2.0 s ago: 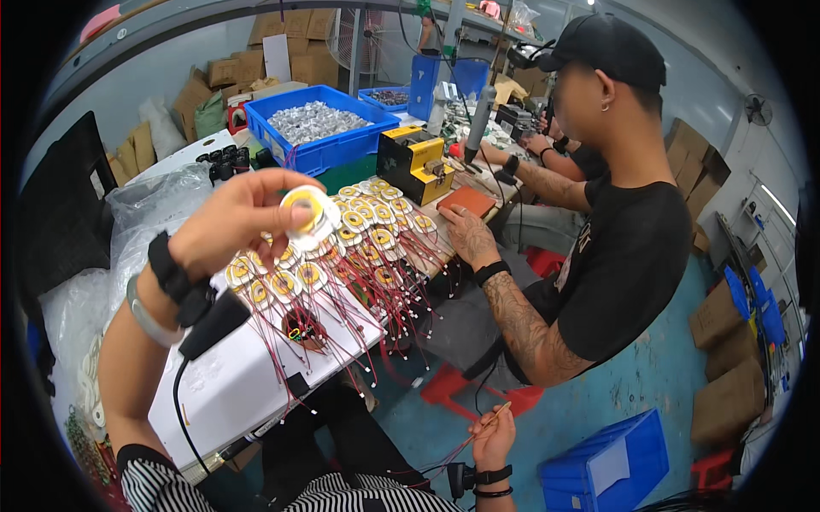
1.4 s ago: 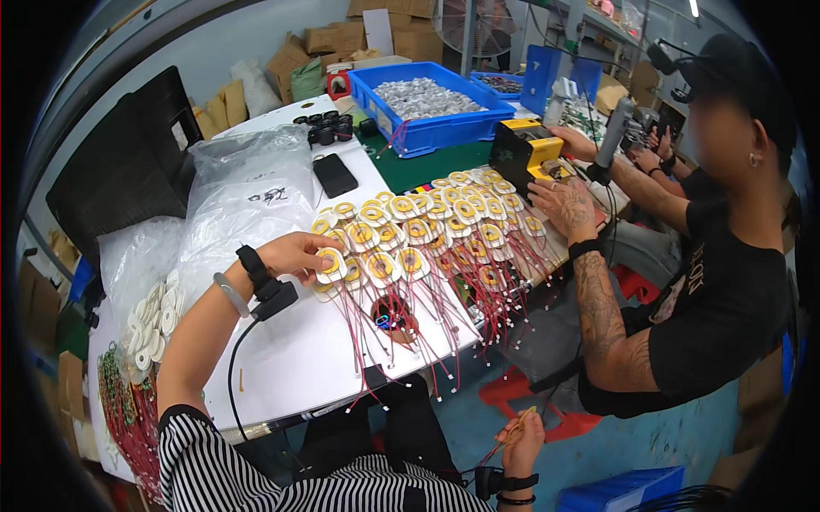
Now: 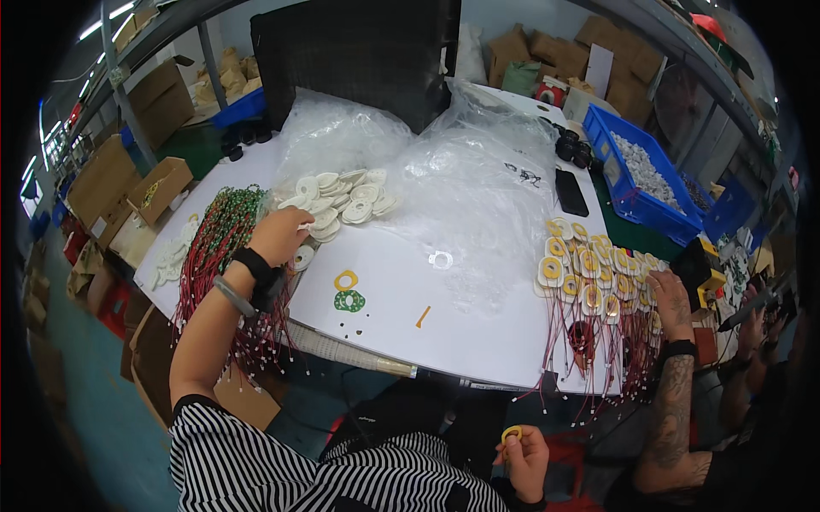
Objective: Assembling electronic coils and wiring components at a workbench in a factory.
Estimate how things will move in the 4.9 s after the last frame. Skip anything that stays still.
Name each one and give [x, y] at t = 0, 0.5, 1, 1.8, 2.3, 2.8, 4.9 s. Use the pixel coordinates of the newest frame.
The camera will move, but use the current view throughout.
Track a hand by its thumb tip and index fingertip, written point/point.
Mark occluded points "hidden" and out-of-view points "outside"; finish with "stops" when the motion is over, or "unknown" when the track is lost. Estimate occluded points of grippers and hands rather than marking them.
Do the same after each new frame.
bunch of yellow coils with red wires: [511, 434] [503, 433] [501, 432] [494, 435] [514, 433] [505, 425] [476, 421]
white plastic coil housing: [305, 228] [323, 214] [367, 276] [492, 429] [495, 418] [505, 420] [411, 311]
left hand: [306, 233]/[310, 226] [317, 225]/[316, 217] [341, 241]/[347, 235] [489, 419]/[499, 416] [490, 406]/[499, 406] [498, 404]/[506, 409] [417, 261]/[426, 252]
right hand: [512, 437]/[511, 432] [502, 439]/[498, 430] [501, 436]/[500, 428] [493, 440]/[487, 431] [524, 436]/[525, 422] [514, 425]/[524, 417] [481, 425]/[482, 416]

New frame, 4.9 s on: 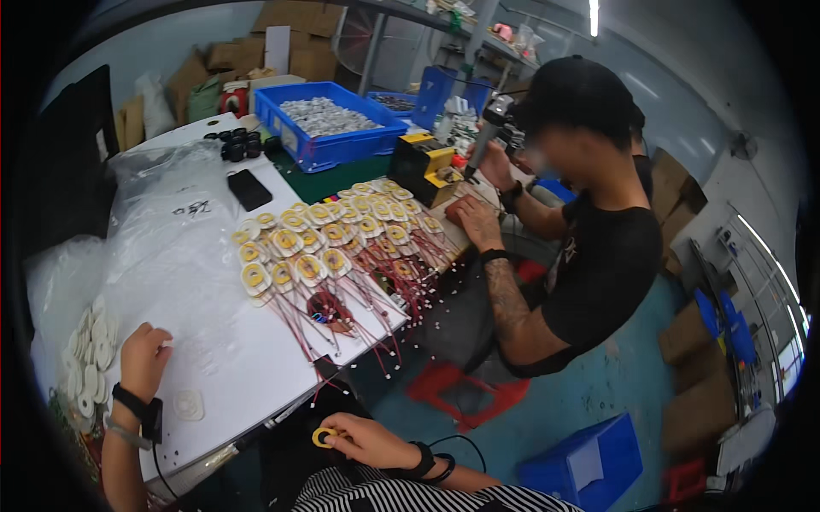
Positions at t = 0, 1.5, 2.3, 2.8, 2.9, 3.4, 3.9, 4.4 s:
bunch of yellow coils with red wires: [324, 438] [340, 421] [336, 426] [330, 426] [324, 430] [332, 431] [329, 444] [341, 421]
white plastic coil housing: [188, 404] [188, 404] [188, 404] [188, 404] [188, 404] [193, 396] [298, 415] [334, 417]
left hand: [167, 353]/[165, 341] [323, 425]/[328, 410] [322, 430]/[323, 416] [319, 430]/[323, 416] [318, 434]/[321, 419] [195, 405]/[172, 383] [285, 423]/[282, 413] [317, 425]/[323, 407]
right hand: [329, 438]/[326, 429] [345, 423]/[343, 408] [340, 427]/[337, 415] [337, 426]/[332, 416] [336, 427]/[330, 420] [340, 429]/[335, 423] [340, 437]/[332, 429] [349, 421]/[348, 408]

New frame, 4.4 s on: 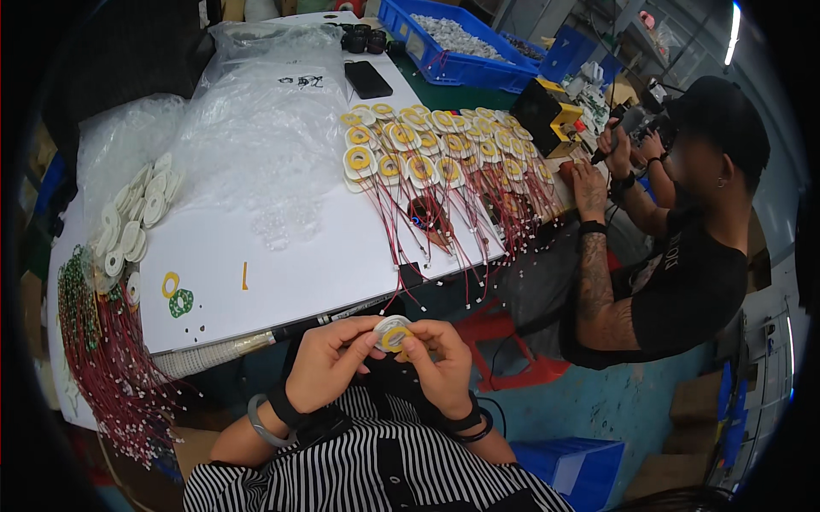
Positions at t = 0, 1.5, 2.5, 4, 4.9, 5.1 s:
left hand: [373, 337]/[384, 319] [432, 343]/[426, 332] [391, 307]/[399, 303] [510, 445]/[509, 443] stops
right hand: [407, 341]/[409, 327] [424, 353]/[423, 348] [490, 395]/[494, 364] outside outside outside

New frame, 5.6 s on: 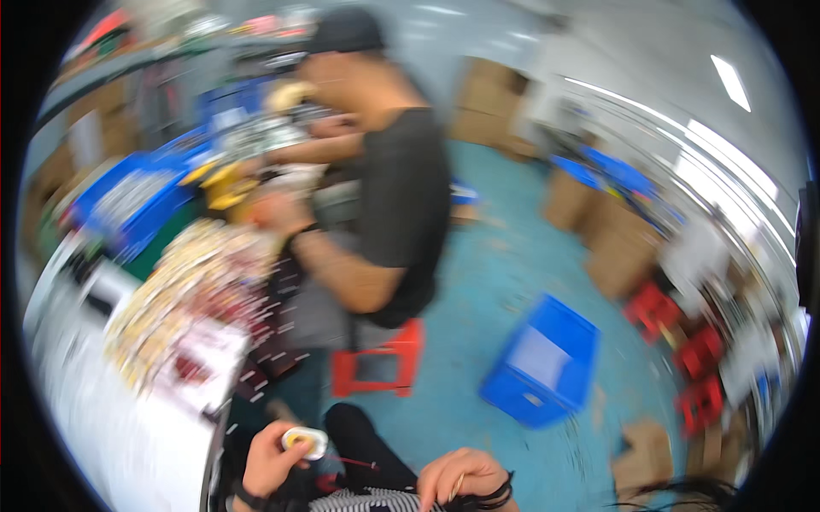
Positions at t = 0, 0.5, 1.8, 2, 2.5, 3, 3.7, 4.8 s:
bunch of yellow coils with red wires: hidden [305, 439] [274, 481] [273, 482] [278, 475] [251, 479] [280, 511] [210, 509]
white plastic coil housing: [305, 443] [129, 388] [134, 381] stops
left hand: [308, 444]/[304, 436] [125, 383]/[124, 373] unknown
right hand: [460, 488]/[438, 494] [303, 435]/[308, 447] [272, 481]/[278, 484] [273, 482]/[280, 486] [277, 475]/[284, 480] [251, 480]/[256, 486] outside/[276, 510] [212, 504]/[205, 494]

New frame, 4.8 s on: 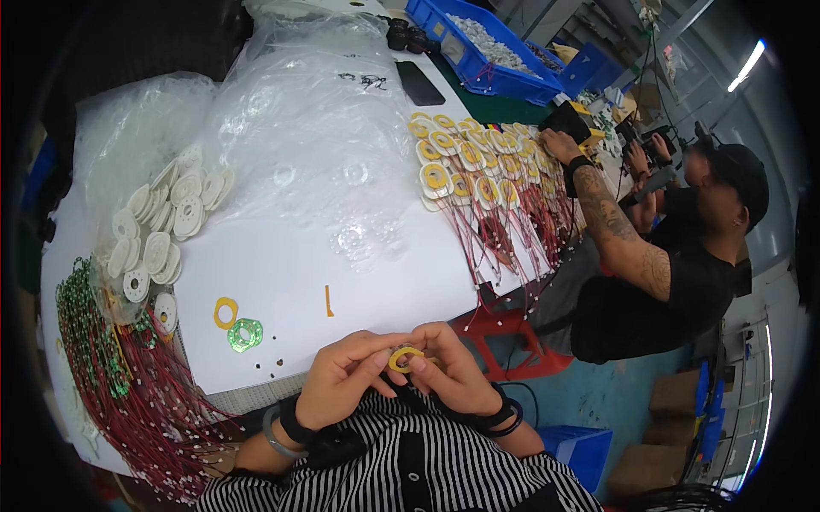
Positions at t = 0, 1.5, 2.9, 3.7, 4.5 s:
bunch of yellow coils with red wires: [405, 360] [435, 336] [415, 346] [449, 350] [458, 332]
left hand: [384, 354]/[406, 337] [402, 335]/[400, 302] [161, 249]/[157, 236] [430, 334]/[434, 317] [433, 319]/[439, 308]
right hand: [414, 358]/[409, 340] [446, 335]/[442, 325] [424, 348]/[414, 337] [457, 348]/[444, 338] [471, 336]/[465, 321]

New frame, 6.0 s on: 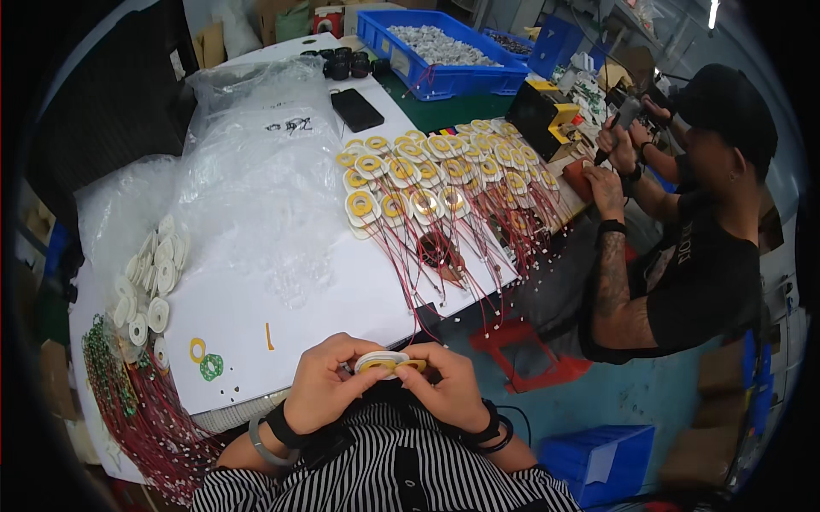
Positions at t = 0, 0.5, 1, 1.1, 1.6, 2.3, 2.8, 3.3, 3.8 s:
bunch of yellow coils with red wires: [410, 366] [420, 367] [461, 348] [466, 342] [459, 345] [429, 355] [417, 369] [410, 371] [401, 371]
white plastic coil housing: [379, 365] [394, 356] [370, 175] [371, 173] [385, 192] stops
white plastic coil housing: hidden hidden hidden hidden hidden [155, 315] [180, 324] [187, 312] hidden
left hand: [381, 369]/[380, 353] [398, 360]/[394, 345] [368, 178]/[366, 164] [370, 173]/[369, 162] [370, 178]/[365, 164] [153, 330]/[146, 314] [177, 321]/[165, 305] [270, 286]/[262, 270] [269, 267]/[268, 248]
right hand: [402, 371]/[401, 353] [423, 367]/[421, 359] [466, 350]/[460, 346] [472, 345]/[468, 340] [463, 347]/[461, 343] [433, 356]/[429, 346] [419, 373]/[416, 361] [415, 374]/[410, 363] [409, 374]/[402, 361]

